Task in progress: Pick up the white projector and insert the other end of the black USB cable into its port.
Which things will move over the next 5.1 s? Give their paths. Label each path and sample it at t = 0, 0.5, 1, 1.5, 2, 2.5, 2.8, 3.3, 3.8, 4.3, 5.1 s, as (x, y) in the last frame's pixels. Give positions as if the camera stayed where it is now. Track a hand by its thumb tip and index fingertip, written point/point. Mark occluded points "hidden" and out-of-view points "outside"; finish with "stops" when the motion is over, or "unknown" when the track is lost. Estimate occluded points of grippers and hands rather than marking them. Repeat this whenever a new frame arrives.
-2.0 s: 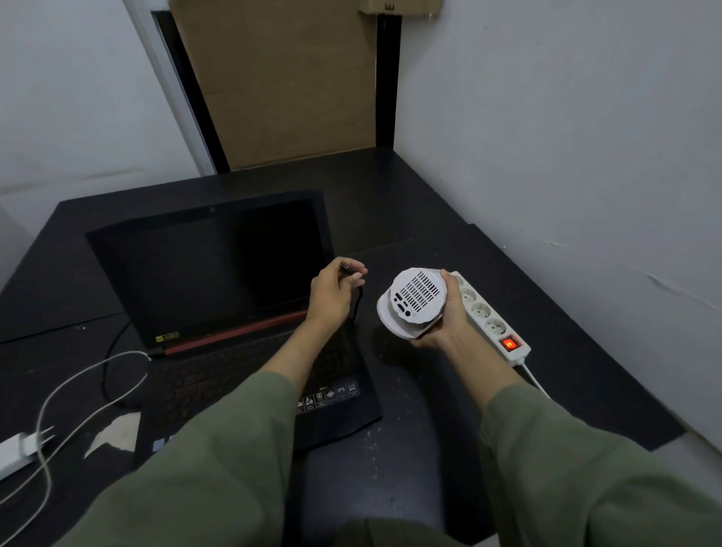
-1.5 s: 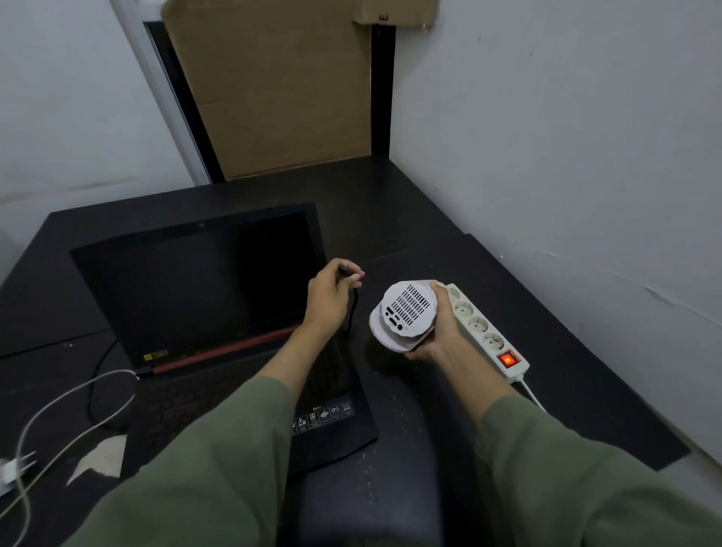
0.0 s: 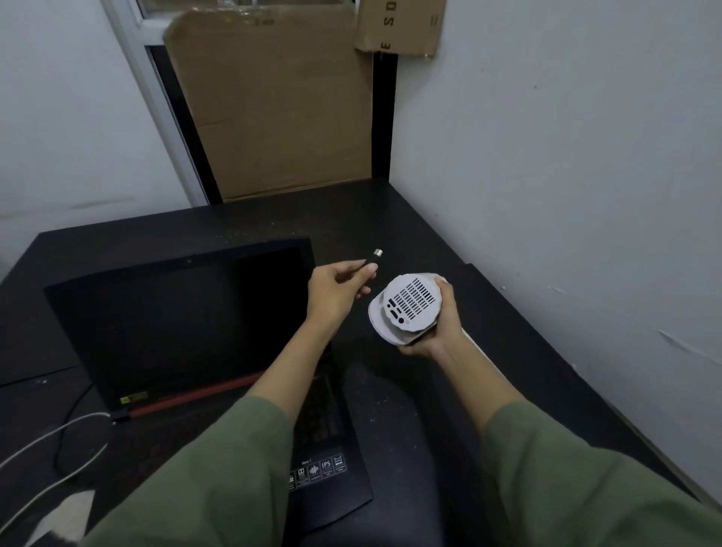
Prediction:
white mini projector: (410, 306) (412, 288) (401, 283) (398, 285) (396, 285) (393, 279) (390, 282) (391, 283) (390, 320) (401, 368) (400, 379)
black USB cable: (370, 261) (377, 293) (358, 314) (351, 317) (347, 319) (343, 318) (341, 322) (340, 321) (347, 371) (367, 417) (374, 422)
left hand: (373, 266)/(369, 262) (383, 299)/(377, 286) (372, 316)/(363, 302) (366, 317)/(357, 306) (360, 319)/(353, 313) (357, 318)/(345, 308) (355, 321)/(341, 308) (353, 319)/(340, 307) (359, 374)/(346, 367) (373, 423)/(363, 410) (376, 432)/(368, 422)
right hand: (426, 276)/(401, 293) (435, 261)/(398, 277) (422, 259)/(388, 275) (415, 260)/(386, 279) (412, 260)/(381, 280) (401, 256)/(371, 281) (402, 260)/(368, 288) (401, 264)/(366, 292) (383, 309)/(375, 327) (393, 360)/(388, 367) (391, 370)/(399, 387)

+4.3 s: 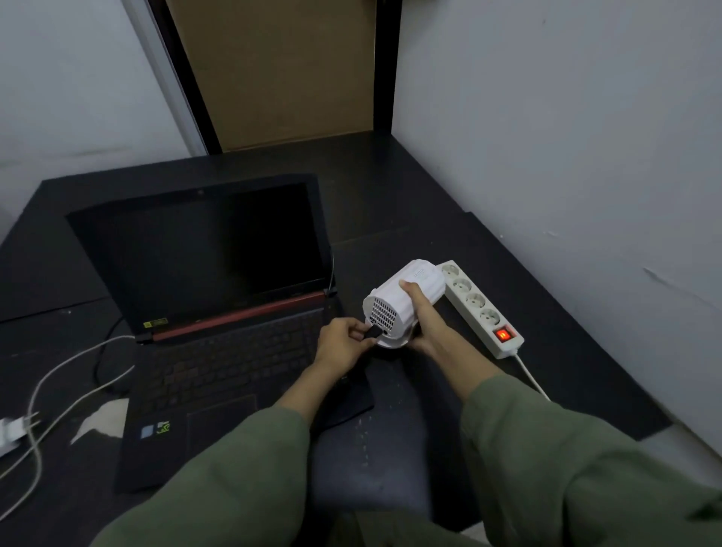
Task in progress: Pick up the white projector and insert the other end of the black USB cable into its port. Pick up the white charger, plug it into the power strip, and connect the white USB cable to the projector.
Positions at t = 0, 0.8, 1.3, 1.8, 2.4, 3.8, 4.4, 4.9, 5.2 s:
white mini projector: (402, 300) (401, 311) (403, 314) (406, 315) (404, 321) stops
black USB cable: (371, 333) (376, 345) stops
white charger: (10, 433) (10, 433) (10, 433) (10, 433) (10, 433) (10, 433) (1, 453) outside outside
white USB cable: (70, 367) (70, 367) (70, 367) (70, 367) (70, 367) (70, 367) (26, 494) outside outside
left hand: (376, 339)/(367, 330) (379, 351)/(371, 344) (378, 350)/(373, 341) (378, 345)/(376, 338) (333, 342)/(328, 334) outside outside outside outside
right hand: (395, 284)/(390, 295) (393, 295)/(400, 317) (398, 295)/(402, 319) (398, 297)/(398, 318) (399, 287)/(432, 271) outside outside outside outside

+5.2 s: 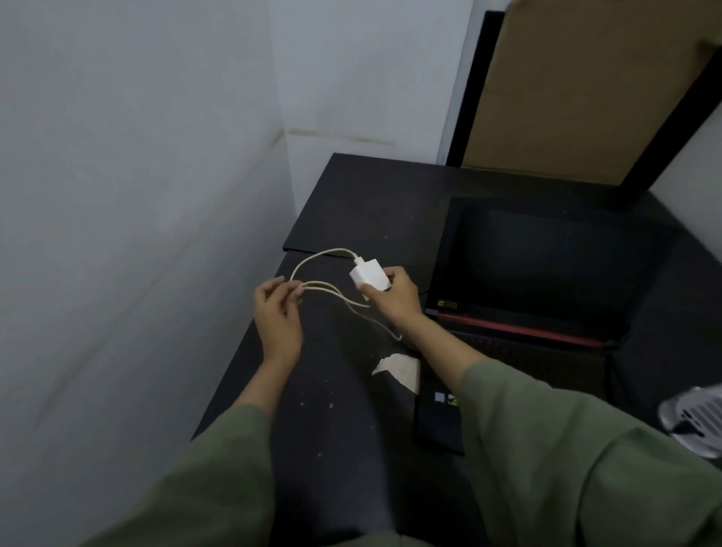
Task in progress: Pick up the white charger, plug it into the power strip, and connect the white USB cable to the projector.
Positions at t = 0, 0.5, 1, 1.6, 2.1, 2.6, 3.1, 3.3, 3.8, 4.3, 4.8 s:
white charger: (370, 276) (531, 237) (700, 294) outside outside outside outside outside outside outside outside
white USB cable: (333, 291) (494, 276) (587, 313) (696, 342) (686, 353) (683, 364) (683, 378) (680, 378) (682, 380) (682, 380) (676, 380)
left hand: (295, 290)/(300, 282) (466, 240)/(476, 233) (619, 268)/(606, 253) outside outside outside outside outside outside outside outside
right hand: (358, 285)/(378, 273) (519, 235)/(541, 235) (691, 298)/(716, 286) outside outside outside outside outside outside outside outside

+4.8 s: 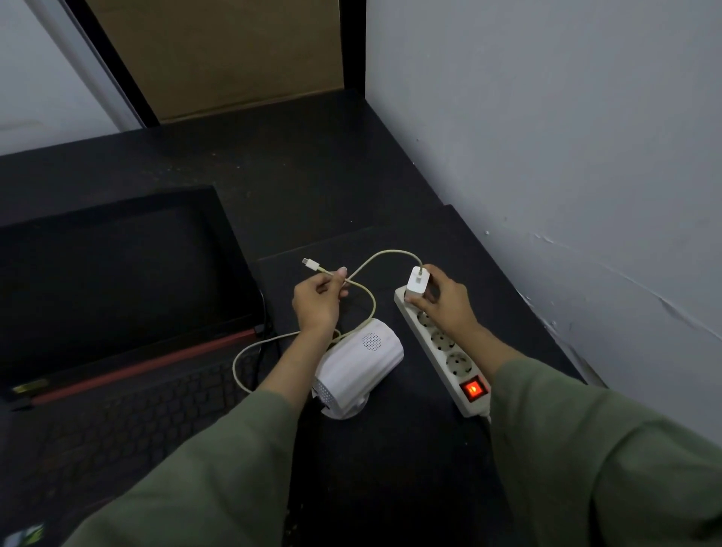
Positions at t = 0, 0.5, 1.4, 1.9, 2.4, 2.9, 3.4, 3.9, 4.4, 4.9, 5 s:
white mini projector: (358, 365) (358, 365) (358, 365) (358, 365) (358, 365) (354, 366) (358, 361) (374, 352) (365, 246) (295, 172) (285, 168)
white charger: (417, 282) (418, 281) (405, 302) stops
white USB cable: (344, 330) (336, 333) (223, 374) (176, 419) (197, 438) (235, 445) (269, 424) (282, 410) (255, 404) (152, 468) (150, 467)
left hand: (343, 268)/(345, 276) (326, 272)/(330, 280) (22, 336)/(52, 344) outside outside (123, 413)/(143, 399) (239, 434)/(242, 422) (249, 416)/(251, 405) (224, 370)/(224, 351) (147, 300)/(151, 275) (143, 281)/(143, 257)
right hand: (406, 297)/(415, 274) (407, 299)/(415, 276) (324, 343)/(338, 319) (220, 392)/(215, 371) (221, 413)/(218, 404) (334, 386)/(372, 381) (331, 375)/(349, 383) (335, 367)/(368, 375) (293, 289)/(369, 276) (216, 186)/(258, 201) (203, 166)/(244, 196)

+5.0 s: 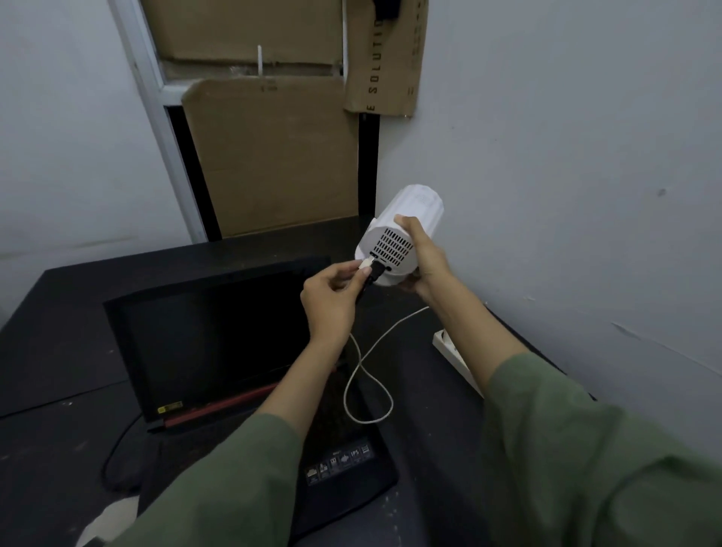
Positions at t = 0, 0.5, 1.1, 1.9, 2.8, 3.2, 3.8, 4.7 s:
white mini projector: (400, 233) (390, 248) (384, 252) (384, 252) (380, 255) (378, 255) (376, 251) (346, 247)
white USB cable: (362, 367) (382, 357) (381, 361) (380, 363) (375, 357) (376, 358) (383, 361) (383, 361)
left hand: (368, 267)/(362, 261) (380, 263)/(372, 260) (375, 270)/(367, 270) (375, 273)/(363, 271) (363, 270)/(359, 273) (360, 271)/(357, 273) (356, 256)/(340, 253) (343, 240)/(326, 233)
right hand: (394, 222)/(390, 242) (388, 223)/(380, 251) (381, 226)/(376, 253) (381, 229)/(374, 255) (379, 232)/(368, 260) (374, 232)/(366, 259) (373, 232)/(366, 260) (353, 250)/(362, 225)

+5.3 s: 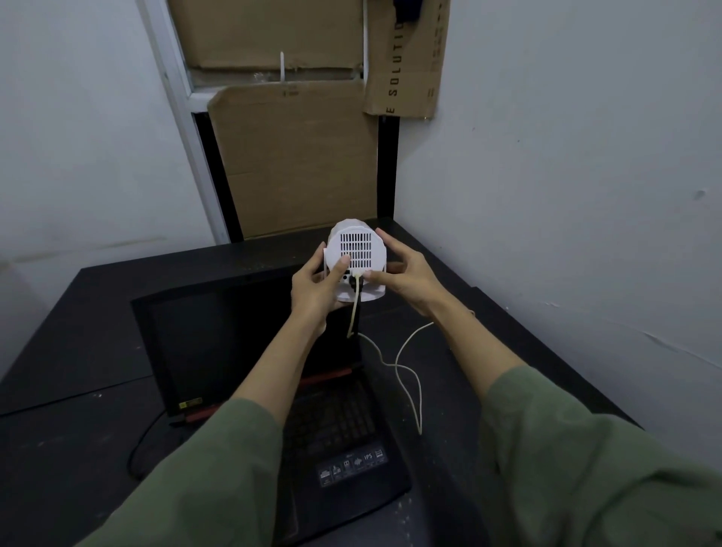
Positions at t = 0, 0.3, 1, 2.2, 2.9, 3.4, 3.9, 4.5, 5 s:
white mini projector: (354, 255) (355, 256) (356, 263) (363, 268) (428, 332) (464, 399) (463, 414) (470, 417) (447, 410)
left hand: (350, 258)/(332, 242) (348, 260)/(326, 241) (348, 267)/(330, 247) (355, 273)/(338, 253) (418, 339)/(409, 313) (451, 406)/(442, 385) (420, 397)/(433, 409) (415, 387)/(429, 404) (391, 382)/(387, 377)
right hand: (362, 278)/(374, 230) (363, 282)/(373, 232) (365, 288)/(376, 241) (373, 282)/(379, 246) (435, 300)/(422, 328) (472, 378)/(463, 397) (467, 398)/(469, 415) (474, 405)/(475, 419) (438, 405)/(457, 419)

